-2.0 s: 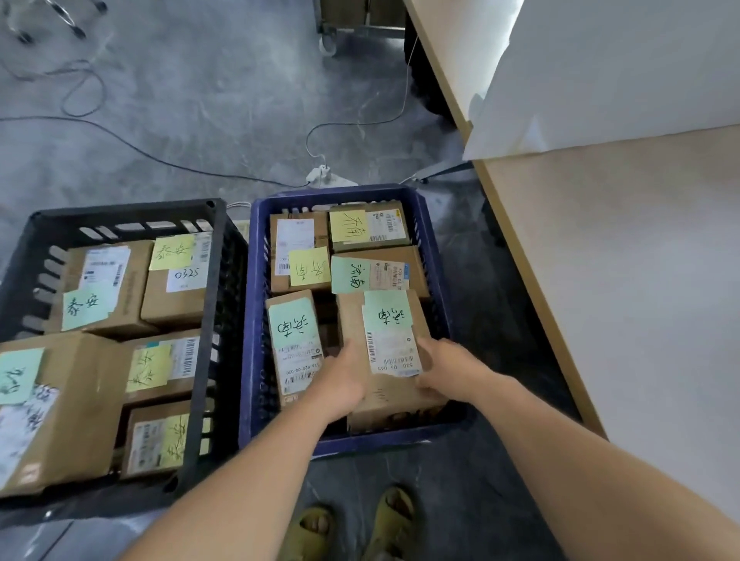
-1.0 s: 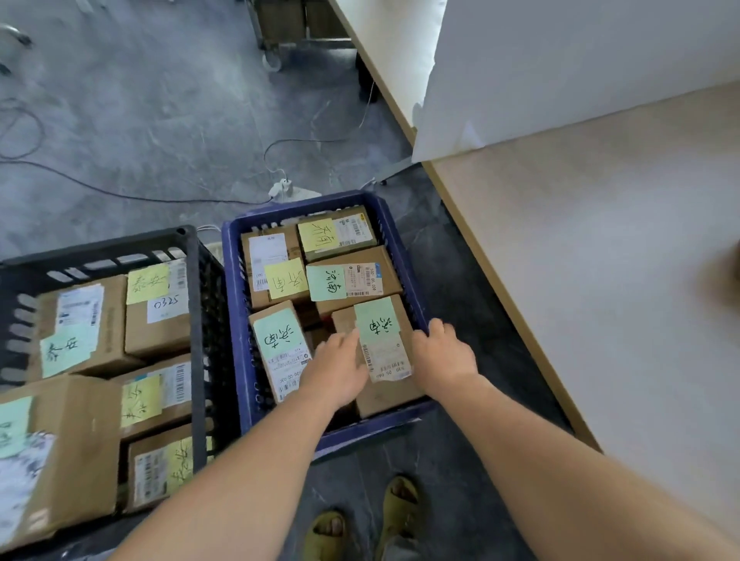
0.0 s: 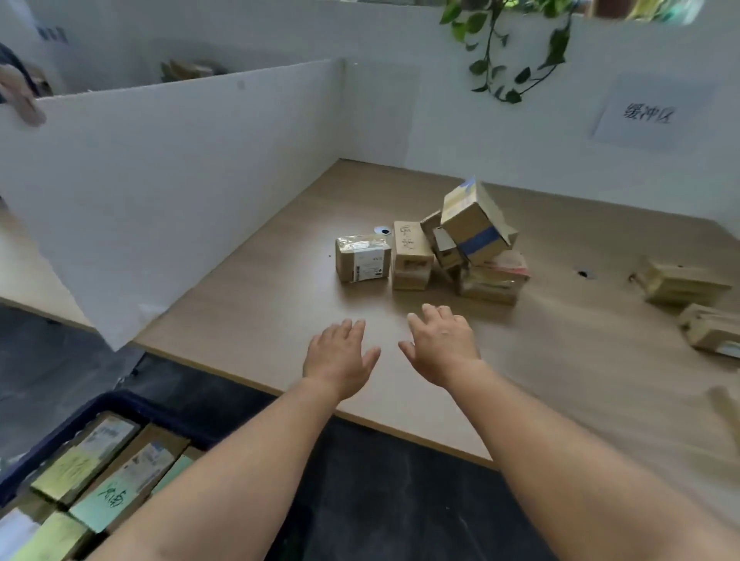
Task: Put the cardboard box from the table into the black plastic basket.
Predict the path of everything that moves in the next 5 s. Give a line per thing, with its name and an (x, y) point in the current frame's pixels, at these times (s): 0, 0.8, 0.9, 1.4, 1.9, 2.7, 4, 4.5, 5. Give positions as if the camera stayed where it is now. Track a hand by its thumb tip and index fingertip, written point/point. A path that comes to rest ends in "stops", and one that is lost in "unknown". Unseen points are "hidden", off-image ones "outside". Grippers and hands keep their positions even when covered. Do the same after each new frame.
cardboard box with blue tape: (478, 222) (478, 222) (480, 218) (468, 230) (472, 238) (444, 301) outside outside outside
left hand: (378, 341)/(360, 311) (507, 225)/(483, 199) (507, 211)/(483, 188) (481, 203)/(467, 200) (494, 237)/(464, 219) (441, 294)/(434, 278) outside outside outside
right hand: (399, 336)/(411, 318) (527, 272)/(539, 265) (525, 259)/(537, 253) (498, 227)/(497, 241) (507, 240)/(511, 230) (487, 286)/(472, 260) outside/(26, 545) outside outside

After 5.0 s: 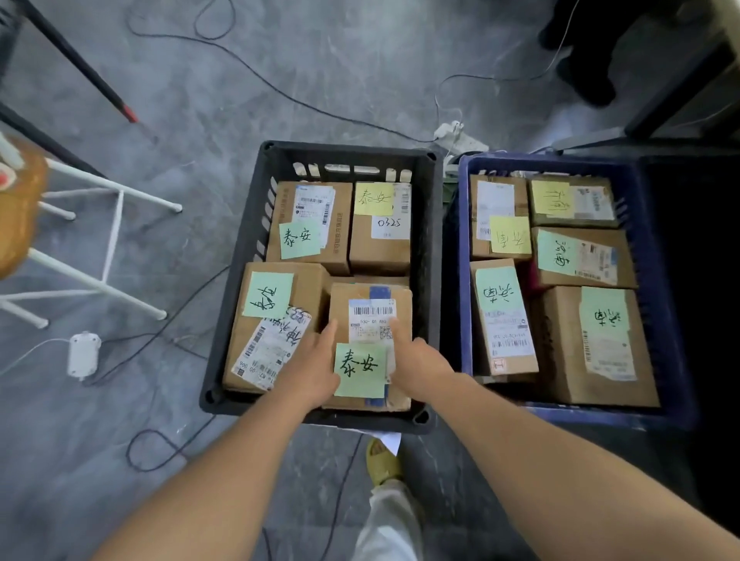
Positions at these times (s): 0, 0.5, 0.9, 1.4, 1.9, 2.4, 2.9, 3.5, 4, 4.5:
cardboard box with blue tape: (369, 346) (368, 349) (367, 328) stops
left hand: (333, 374)/(332, 313) (337, 369)/(334, 324) (564, 316)/(541, 254) outside unknown
right hand: (396, 367)/(391, 311) (412, 366)/(401, 328) (611, 330)/(620, 300) outside unknown

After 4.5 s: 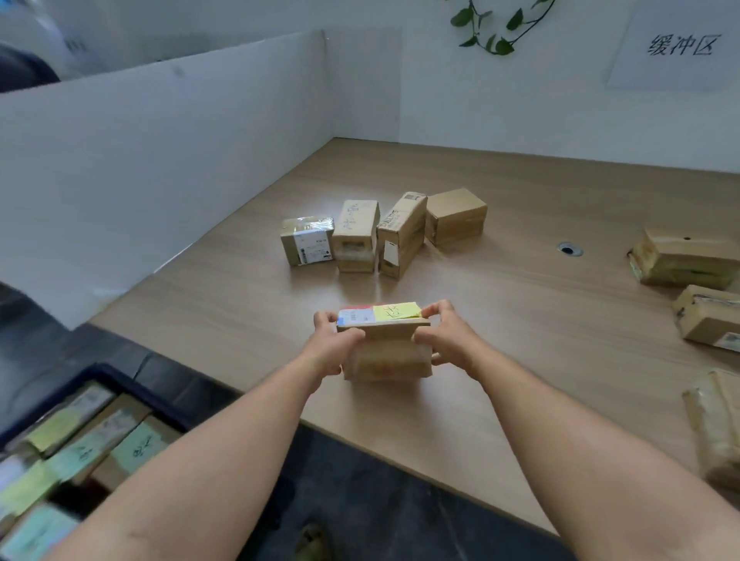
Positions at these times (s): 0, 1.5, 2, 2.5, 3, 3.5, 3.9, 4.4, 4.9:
cardboard box with red print: (385, 341) outside outside outside outside outside stops
left hand: (356, 332)/(340, 320) outside outside outside outside outside outside (170, 373)/(155, 337) (309, 313)/(296, 283)
right hand: (416, 336)/(419, 318) outside outside outside outside outside outside (190, 364)/(206, 332) (338, 316)/(351, 300)

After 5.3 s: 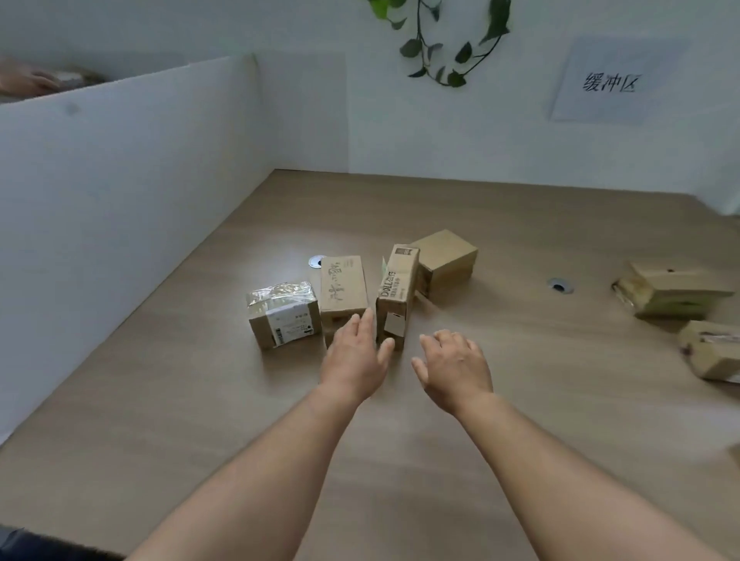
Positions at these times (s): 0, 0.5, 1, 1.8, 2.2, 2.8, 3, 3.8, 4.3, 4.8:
flat taped cardboard box with green note: (397, 291) (399, 279) (421, 303) (397, 421) (313, 472) outside outside outside outside outside
left hand: (389, 335)/(365, 303) (406, 294)/(390, 270) (386, 318)/(387, 287) (360, 393)/(352, 420) (256, 537)/(236, 473) outside outside unknown
right hand: (412, 354)/(420, 338) (419, 330)/(426, 325) (436, 326)/(451, 326) (451, 380)/(432, 410) (364, 486)/(352, 421) outside outside outside outside outside

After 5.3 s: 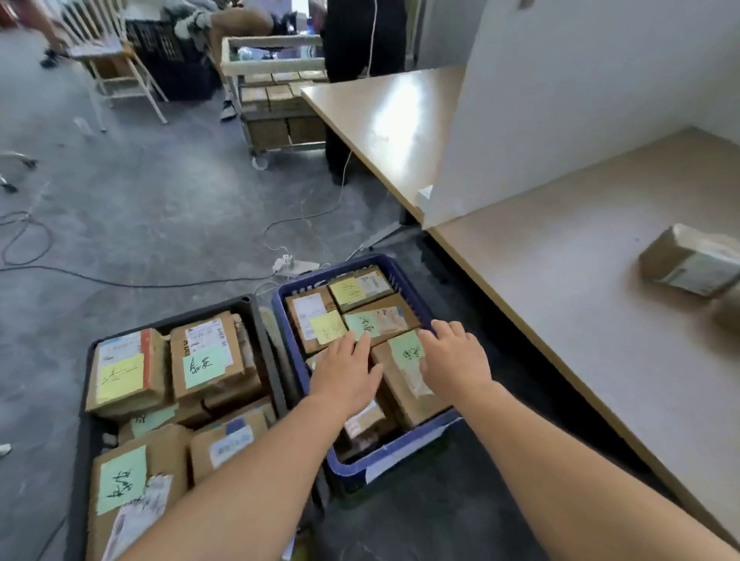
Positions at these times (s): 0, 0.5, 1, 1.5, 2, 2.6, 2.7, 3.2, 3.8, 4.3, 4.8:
narrow cardboard box with black lettering: (730, 310) (730, 310) (730, 310) (730, 310) outside outside outside (713, 388) (643, 393) (589, 392) (453, 321)
left hand: (381, 358)/(365, 324) (640, 418)/(616, 365) outside outside outside outside outside outside (703, 388)/(646, 347) (640, 374)/(608, 361) (455, 372)/(437, 329)
right hand: (422, 352)/(418, 327) (714, 427)/(702, 401) outside outside outside outside outside outside outside (694, 404)/(694, 387) (492, 364)/(508, 310)

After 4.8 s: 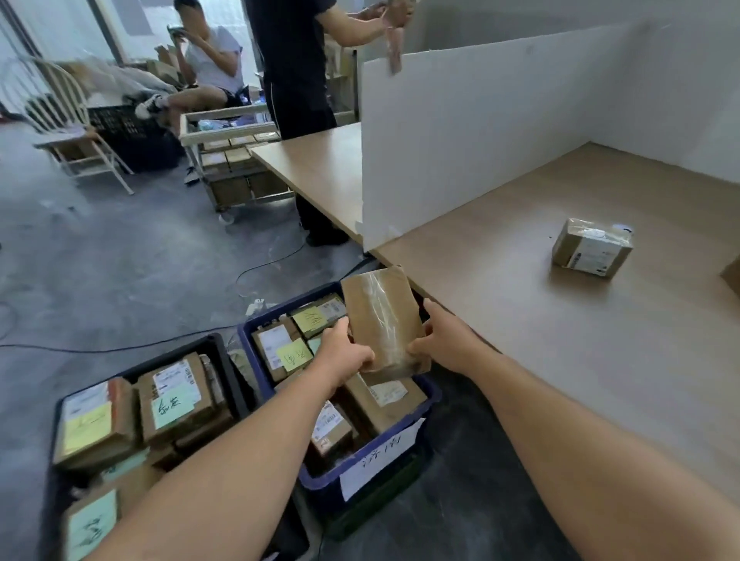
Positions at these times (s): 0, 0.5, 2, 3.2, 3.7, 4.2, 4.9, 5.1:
narrow cardboard box with black lettering: (385, 324) (270, 329) (183, 432) (201, 432) (196, 429) (203, 416) stops
left hand: (374, 358)/(361, 326) (264, 321)/(255, 320) (132, 438)/(120, 448) (147, 444)/(146, 436) (149, 429)/(139, 417) (293, 347)/(282, 323) (555, 357)/(535, 318) (603, 361)/(582, 318)
right hand: (406, 346)/(419, 302) (283, 326)/(277, 303) (193, 411)/(211, 378) (207, 413)/(217, 394) (210, 407)/(221, 384) (314, 343)/(325, 324) (584, 360)/(594, 342) (635, 371)/(645, 353)

